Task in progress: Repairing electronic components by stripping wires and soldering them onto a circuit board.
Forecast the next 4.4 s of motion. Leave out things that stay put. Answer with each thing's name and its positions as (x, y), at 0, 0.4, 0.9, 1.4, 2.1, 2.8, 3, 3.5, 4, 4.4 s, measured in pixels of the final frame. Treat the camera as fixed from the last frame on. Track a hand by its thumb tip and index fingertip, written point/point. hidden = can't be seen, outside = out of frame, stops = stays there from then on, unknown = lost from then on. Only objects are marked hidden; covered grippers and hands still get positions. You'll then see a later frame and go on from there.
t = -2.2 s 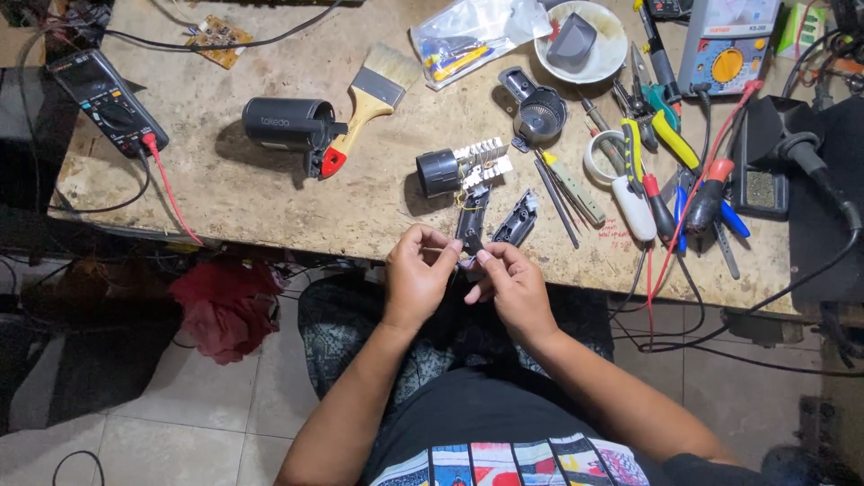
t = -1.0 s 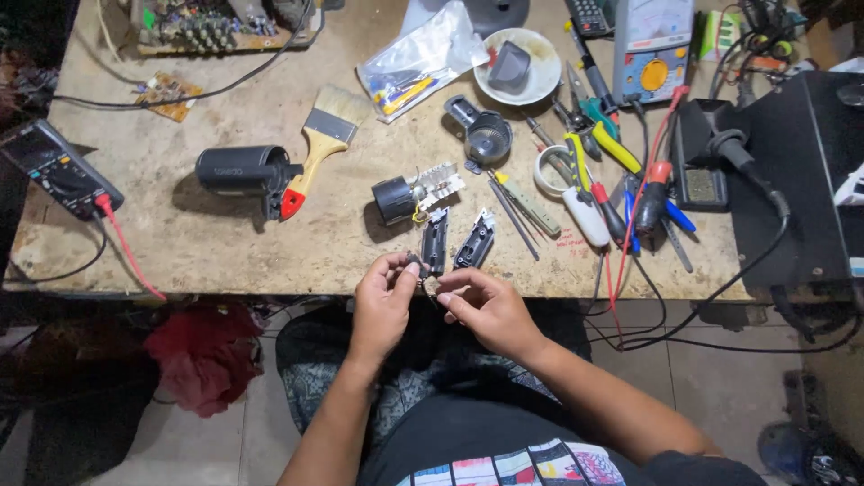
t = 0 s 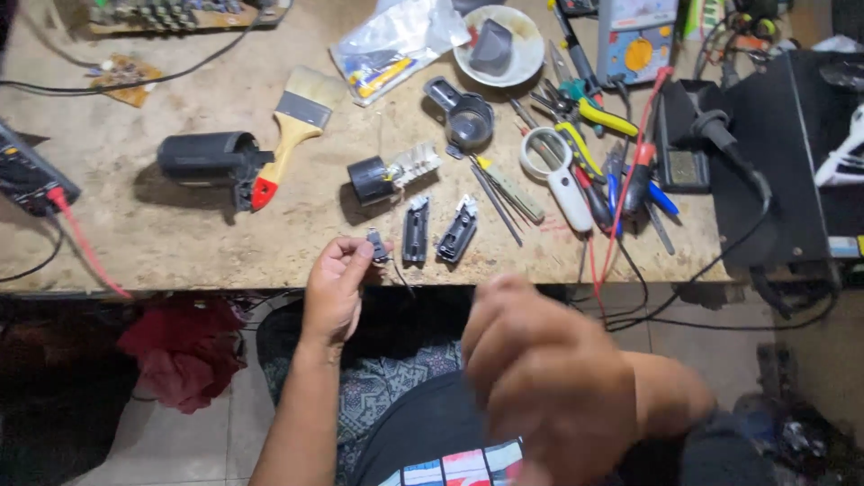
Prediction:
white magnifying glass: (559, 175) (559, 175) (559, 175) (561, 175) (418, 304) (427, 297) (427, 297) (433, 298) (439, 296) (444, 299)
small black wired switch: (377, 247) (375, 249) (415, 278) (415, 285) hidden hidden hidden hidden hidden hidden
hair dryer motor and heating element assembly: (391, 174) (391, 174) (391, 174) (391, 174) (387, 204) (387, 202) (386, 200) (376, 195) stops
left hand: (369, 246)/(367, 246) (366, 244)/(363, 244) (395, 263)/(382, 250) (437, 290)/(417, 282) (394, 275)/(393, 265) (394, 278)/(395, 259) (396, 277)/(393, 260) (411, 271)/(404, 261) (411, 279)/(404, 263) (417, 279)/(408, 259)
right hand: outside/(500, 430) (521, 449)/(519, 391) (560, 196)/(580, 182) (552, 191)/(576, 179) (434, 317)/(431, 287) (438, 312)/(442, 281) (439, 313)/(443, 282) (447, 315)/(452, 285) (453, 316)/(458, 285) (457, 319)/(464, 286)

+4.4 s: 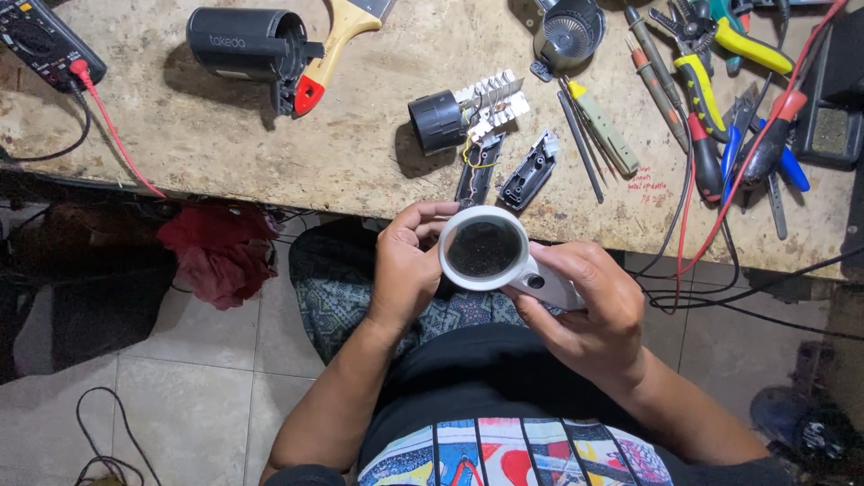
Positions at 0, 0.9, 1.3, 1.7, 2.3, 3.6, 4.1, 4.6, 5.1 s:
white magnifying glass: (514, 265) (527, 268) (521, 277) (519, 269) (529, 270) (529, 276) stops
left hand: (469, 226)/(462, 202) (481, 233)/(471, 212) (485, 234)/(474, 211) (482, 227)/(471, 210) (480, 230)/(472, 211) (486, 239)/(476, 209) (488, 244)/(476, 218) (484, 236)/(471, 197) (484, 236)/(475, 206)
right hand: (513, 282)/(532, 247) (523, 289)/(547, 249) (519, 296)/(538, 256) (517, 287)/(534, 249) (525, 292)/(548, 251) (526, 301)/(554, 260) stops

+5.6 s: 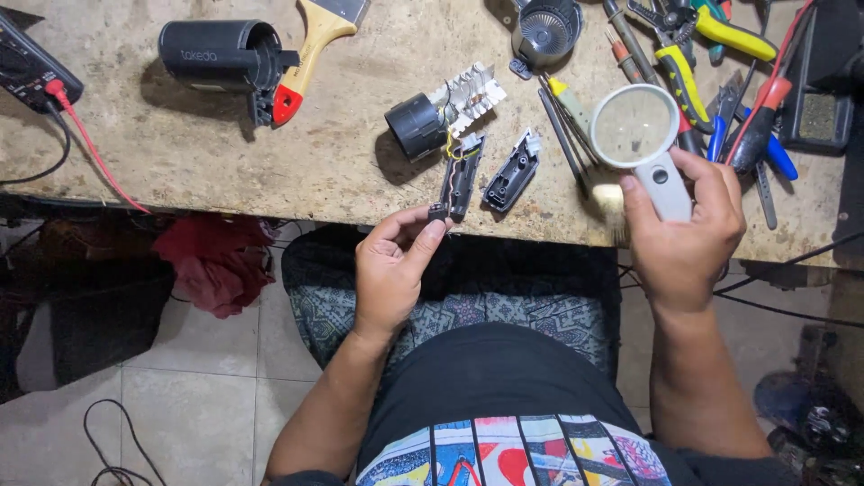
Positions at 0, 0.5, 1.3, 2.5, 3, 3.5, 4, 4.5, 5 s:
white magnifying glass: (651, 159) (635, 146) (634, 153) stops
small black wired switch: (439, 215) (411, 216) (463, 213) (485, 211) (478, 211) (477, 213) (473, 209) (458, 209) (454, 214)
black plastic handle half: (460, 177) (460, 177) (460, 177) (460, 177) (460, 177) (460, 177) (465, 154) stops
left hand: (439, 229)/(435, 208) (410, 218)/(410, 210) (467, 220)/(460, 214) (469, 188)/(472, 176) (455, 195)/(450, 181) (449, 191)/(446, 184) (452, 180)/(445, 175) (431, 189)/(431, 178) (442, 194)/(439, 179)
right hand: (632, 176)/(672, 151) (627, 167)/(667, 131) (470, 241)/(481, 221) (486, 226)/(488, 214) (482, 229)/(483, 217) (480, 230)/(483, 220) (480, 230)/(480, 217) (471, 226)/(473, 214) (467, 232)/(467, 218)

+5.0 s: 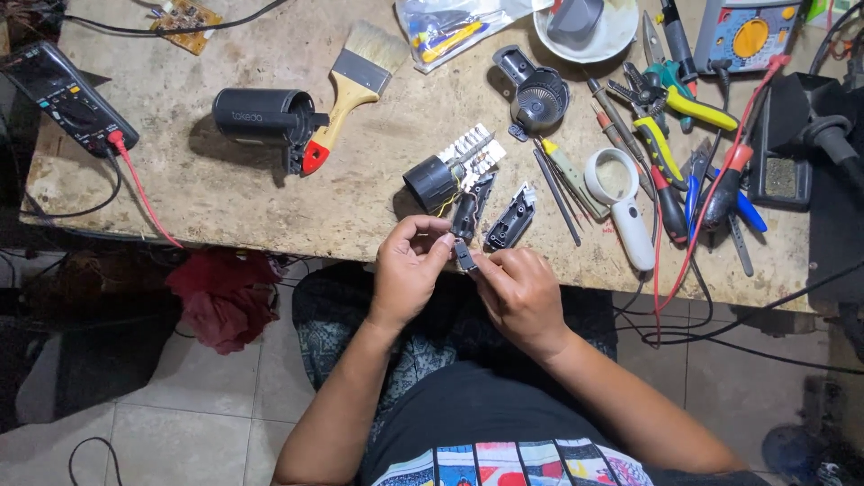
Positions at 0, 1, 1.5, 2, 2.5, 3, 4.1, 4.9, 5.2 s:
small black wired switch: (463, 255) (446, 252) (446, 251) (447, 250) (450, 255) (456, 257) (463, 257) (466, 261) (472, 260)
left hand: (453, 237)/(450, 224) (436, 234)/(437, 222) (427, 238)/(432, 229) (429, 236)/(433, 229) (428, 237)/(432, 230) (457, 268)/(451, 262) (450, 251)/(445, 244) (448, 254)/(442, 249) (450, 258)/(448, 249)
right hand: (475, 272)/(474, 259) (454, 268)/(453, 263) (455, 266)/(455, 264) (454, 262)/(455, 261) (455, 271)/(454, 263) (460, 276)/(467, 276) (464, 273)/(472, 269) (465, 277)/(469, 280) (472, 272)/(476, 275)

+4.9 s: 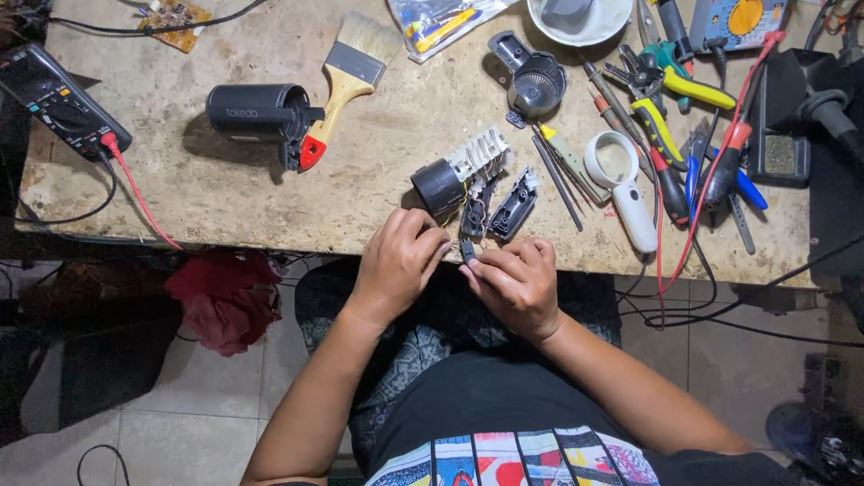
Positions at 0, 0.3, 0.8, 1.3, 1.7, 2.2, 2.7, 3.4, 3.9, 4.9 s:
black soldering iron: (842, 128) (842, 128) (842, 128) (842, 128) (842, 128) (842, 128) (842, 128) (842, 128) (846, 137) (544, 267)
hair dryer motor and heating element assembly: (459, 173) (463, 171) (478, 165) stops
right hand: (466, 266)/(471, 268) (473, 261)/(477, 263) (469, 267)/(468, 263) (469, 267)/(467, 264) (469, 268)/(466, 263) (469, 271)/(466, 265) (662, 206)/(671, 198) (818, 145)/(821, 130) outside/(863, 165) (524, 268)/(520, 250)

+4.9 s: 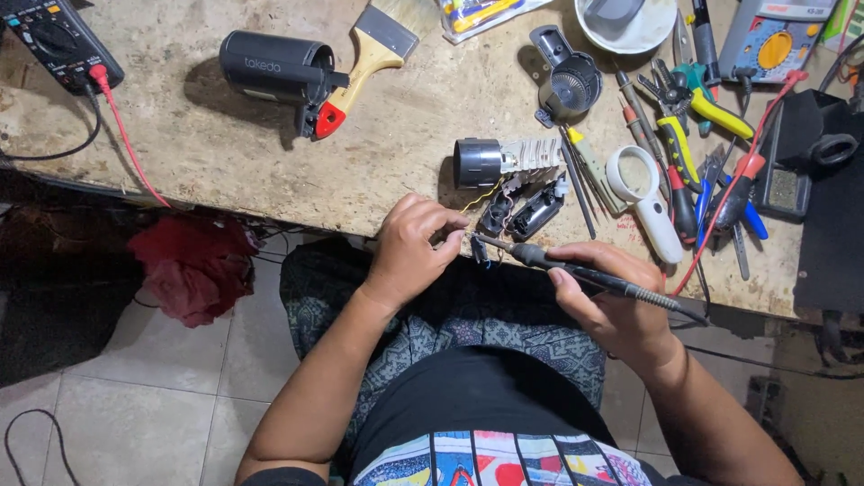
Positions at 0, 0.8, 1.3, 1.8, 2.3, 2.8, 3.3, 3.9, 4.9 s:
black soldering iron: (574, 270) (569, 267) (569, 263) (571, 261) (577, 266) (629, 275) (568, 231) (535, 239) (550, 247)
left hand: (459, 234)/(464, 226) (459, 234)/(465, 226) (458, 235)/(466, 227) (457, 234)/(467, 227) (457, 235)/(466, 227) (457, 228)/(466, 223) (460, 233)/(470, 224) (464, 229)/(470, 223) (484, 216)/(492, 203)
right hand: (551, 269)/(549, 251) (551, 267)/(547, 249) (555, 260)/(550, 244) (555, 259)/(550, 241) (565, 265)/(562, 248) (607, 325)/(609, 305) (484, 257)/(528, 251) (478, 264)/(499, 268) (480, 269)/(512, 276)

